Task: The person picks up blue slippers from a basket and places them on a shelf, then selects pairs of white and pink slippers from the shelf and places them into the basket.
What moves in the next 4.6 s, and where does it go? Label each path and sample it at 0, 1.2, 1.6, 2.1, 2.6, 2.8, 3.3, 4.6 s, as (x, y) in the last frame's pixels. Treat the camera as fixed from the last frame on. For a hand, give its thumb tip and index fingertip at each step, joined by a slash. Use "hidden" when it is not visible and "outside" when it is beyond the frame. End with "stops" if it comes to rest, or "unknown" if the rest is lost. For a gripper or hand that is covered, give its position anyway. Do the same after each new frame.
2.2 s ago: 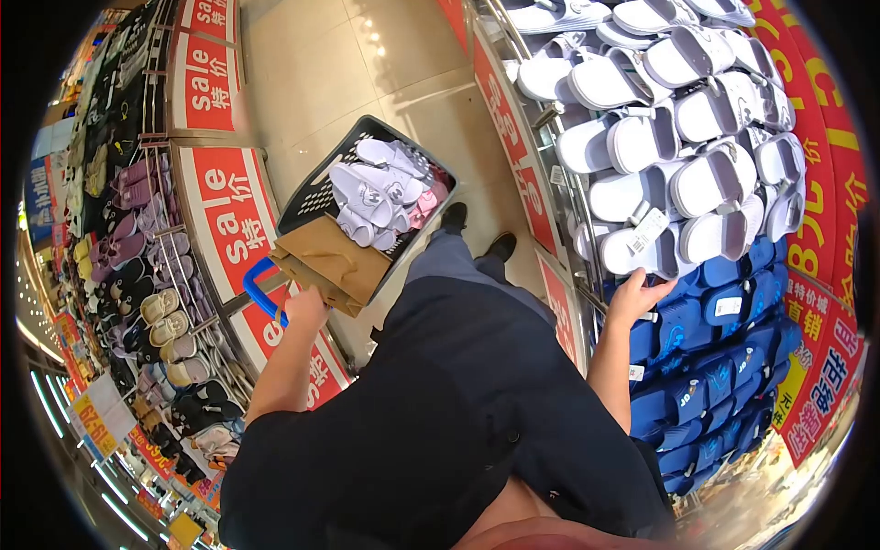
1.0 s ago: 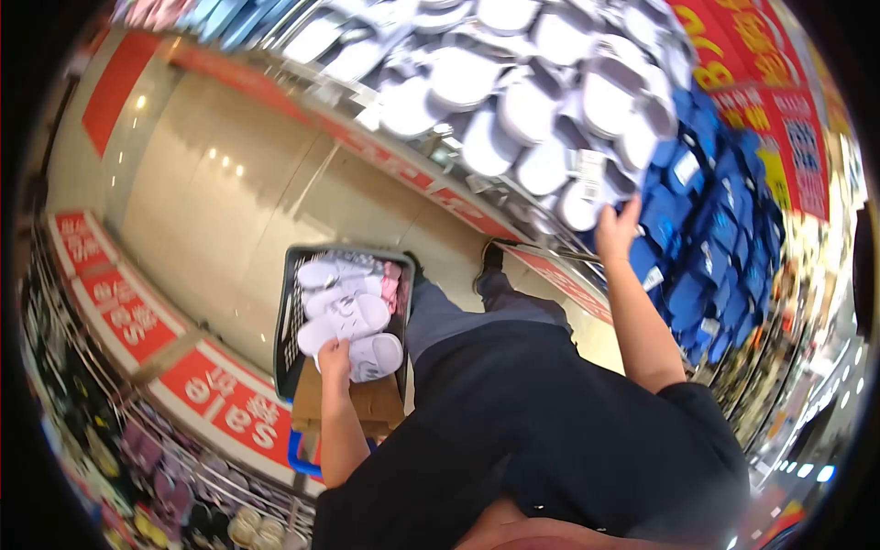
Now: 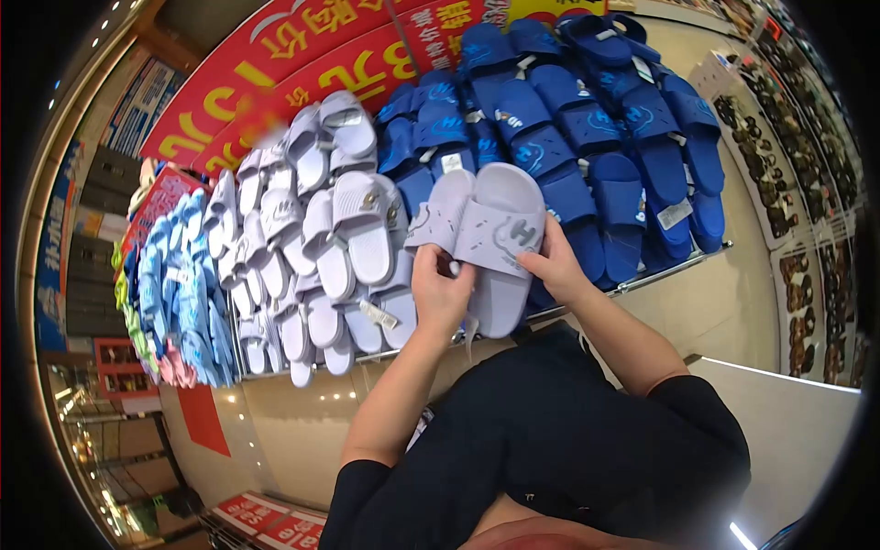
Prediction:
pair of lavender slippers with H logo: (474, 241) (427, 109) stops
pair of lavender slippers with H logo: (409, 448) (409, 448) (409, 448) (409, 448) (405, 452) (404, 451) (360, 445) (460, 216)
left hand: (468, 259)/(450, 259) (460, 281)/(452, 258) (419, 449)/(421, 447) (435, 461)/(432, 463) (419, 447)/(423, 448) (401, 457)/(406, 456) (361, 487)/(364, 482) (437, 378)/(442, 374)
right hand: (519, 256)/(525, 204) (509, 283)/(494, 264) (427, 333)/(419, 330) (420, 360)/(418, 357) (423, 362)/(416, 360) (423, 364)/(418, 362) (375, 464)/(367, 434) (502, 200)/(503, 183)

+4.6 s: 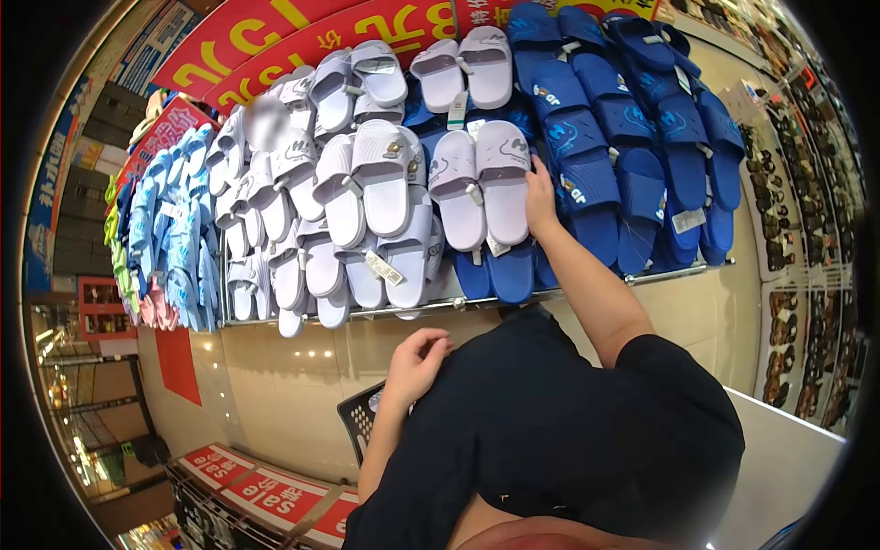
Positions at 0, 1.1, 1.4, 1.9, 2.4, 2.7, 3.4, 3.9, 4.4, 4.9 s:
pair of lavender slippers with H logo: (399, 426) (399, 426) (399, 426) (398, 425) (398, 424) (390, 422) (400, 297) (497, 178) (474, 111) (477, 118)
left hand: (442, 341)/(446, 337) (424, 433)/(428, 431) (403, 441)/(397, 441) (400, 439)/(390, 435) (399, 434)/(394, 430) (390, 435)/(386, 430) (384, 359)/(375, 328) (483, 225)/(472, 191) (380, 299)/(380, 289) (431, 445)/(436, 443)
right hand: (530, 172)/(531, 156) (415, 323)/(390, 318) (420, 324)/(391, 316) (419, 320)/(393, 313) (416, 322)/(391, 316) (414, 328)/(390, 319) (437, 340)/(434, 284) (551, 177)/(543, 156) (494, 119)/(521, 95) (355, 294)/(323, 272)

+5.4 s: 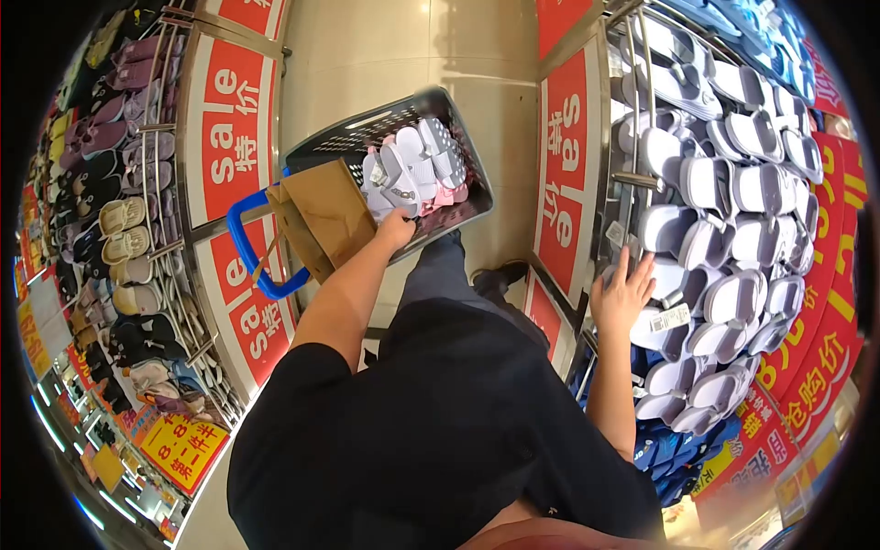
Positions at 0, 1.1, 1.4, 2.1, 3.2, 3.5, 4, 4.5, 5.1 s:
pair of lavender slippers with cartoon lettering: (390, 181) (416, 185) (501, 195) (688, 445) (735, 397) (741, 390) (736, 400) stops
left hand: (410, 222)/(404, 214) (413, 179)/(418, 179) (492, 242)/(502, 213) (666, 493)/(714, 466) (537, 300)/(540, 297) (437, 247)/(430, 259) (411, 242)/(414, 251) (440, 187)/(437, 178) (440, 170)/(438, 157)
right hand: (604, 279)/(631, 249) (596, 274)/(621, 253) (608, 293)/(623, 273) (650, 458)/(665, 436) (736, 431)/(730, 424) (727, 409)/(726, 424) (681, 329)/(707, 317) (616, 269)/(655, 245) (623, 270)/(655, 246)

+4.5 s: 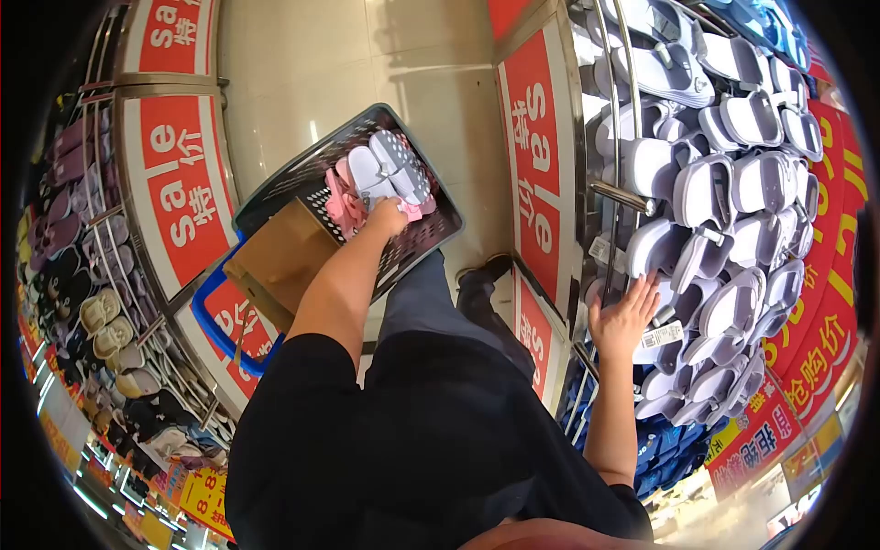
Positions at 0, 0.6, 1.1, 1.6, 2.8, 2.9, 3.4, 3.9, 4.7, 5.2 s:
pair of lavender slippers with cartoon lettering: (388, 169) (390, 176) (373, 219) (468, 245) (687, 408) stops
left hand: (402, 214)/(398, 202) (400, 192)/(395, 176) (375, 228)/(368, 211) (447, 290)/(442, 284) (675, 431)/(686, 406) (666, 424)/(677, 400) (580, 386)/(580, 371) (541, 353)/(543, 337) (503, 337)/(506, 321) (457, 308)/(459, 286)
right hand: (602, 298)/(645, 274) (610, 295)/(645, 272) (618, 309)/(643, 282) (600, 346)/(647, 333) (679, 439)/(680, 443) (678, 437)/(677, 443) (685, 419)/(704, 427) (685, 418)/(702, 425) (683, 429)/(698, 440) (618, 369)/(655, 363)

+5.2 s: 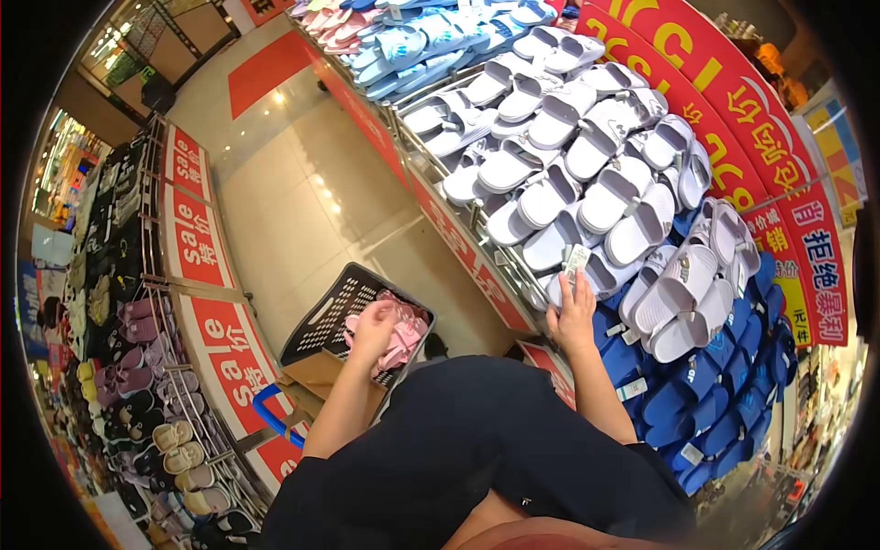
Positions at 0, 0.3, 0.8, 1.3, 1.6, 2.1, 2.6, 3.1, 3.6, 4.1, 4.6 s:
dark shopping basket with blue handle: (355, 333) (355, 333) (352, 344) (351, 306) (347, 270) (345, 234) (329, 231) (320, 225) (330, 238) stops
pair of pink slippers with red logo: hidden (370, 256) (370, 256) (370, 256) (370, 256) (370, 256) (370, 256) (370, 256) (370, 256) (371, 249) (350, 210)
left hand: (393, 313)/(392, 304) (283, 360)/(267, 354) (287, 423)/(274, 425) (311, 384)/(305, 387) (323, 337)/(314, 341) (293, 288)/(293, 290) (250, 280)/(251, 279) (255, 263)/(238, 258) (363, 241)/(360, 242) (383, 242)/(382, 247) (344, 206)/(350, 206)
right hand: (554, 308)/(563, 274) (546, 310)/(551, 273) (545, 307)/(549, 273) (545, 313)/(546, 276) (545, 315)/(543, 281) (547, 314)/(549, 278) (548, 292)/(549, 258) (425, 141)/(427, 119) (417, 153)/(422, 136) stops

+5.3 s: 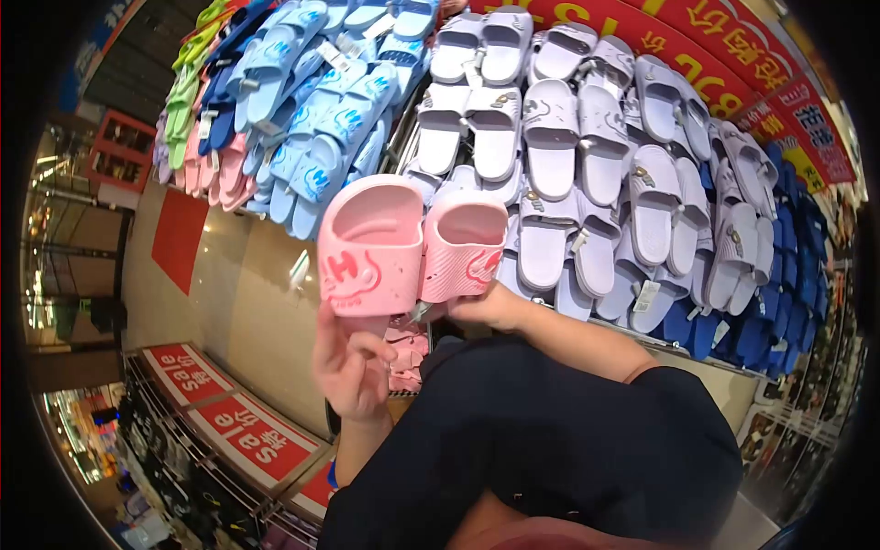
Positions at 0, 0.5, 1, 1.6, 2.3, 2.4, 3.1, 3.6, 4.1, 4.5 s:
pair of pink slippers with red logo: (410, 254) (459, 179) stops
pair of light pink slippers: (393, 358) (393, 358) (393, 358) (393, 358) (398, 355) (395, 353) (364, 336) (446, 231) (466, 119) (462, 119)
left hand: (359, 355)/(325, 300) (407, 182)/(406, 179) (392, 310)/(389, 301) (413, 372)/(411, 372) (406, 360)/(406, 361) (402, 359)/(404, 359) (347, 377)/(345, 362) (373, 270)/(376, 250) (413, 185)/(412, 174) (402, 400)/(404, 396)
right hand: (452, 321)/(432, 278) (478, 201)/(475, 207) (483, 204)/(484, 186) (441, 292)/(426, 264) (448, 293)/(441, 258) (447, 294)/(441, 258) (434, 309)/(428, 264) (473, 273)/(486, 223) (492, 170)/(514, 133) (484, 182)/(497, 146)

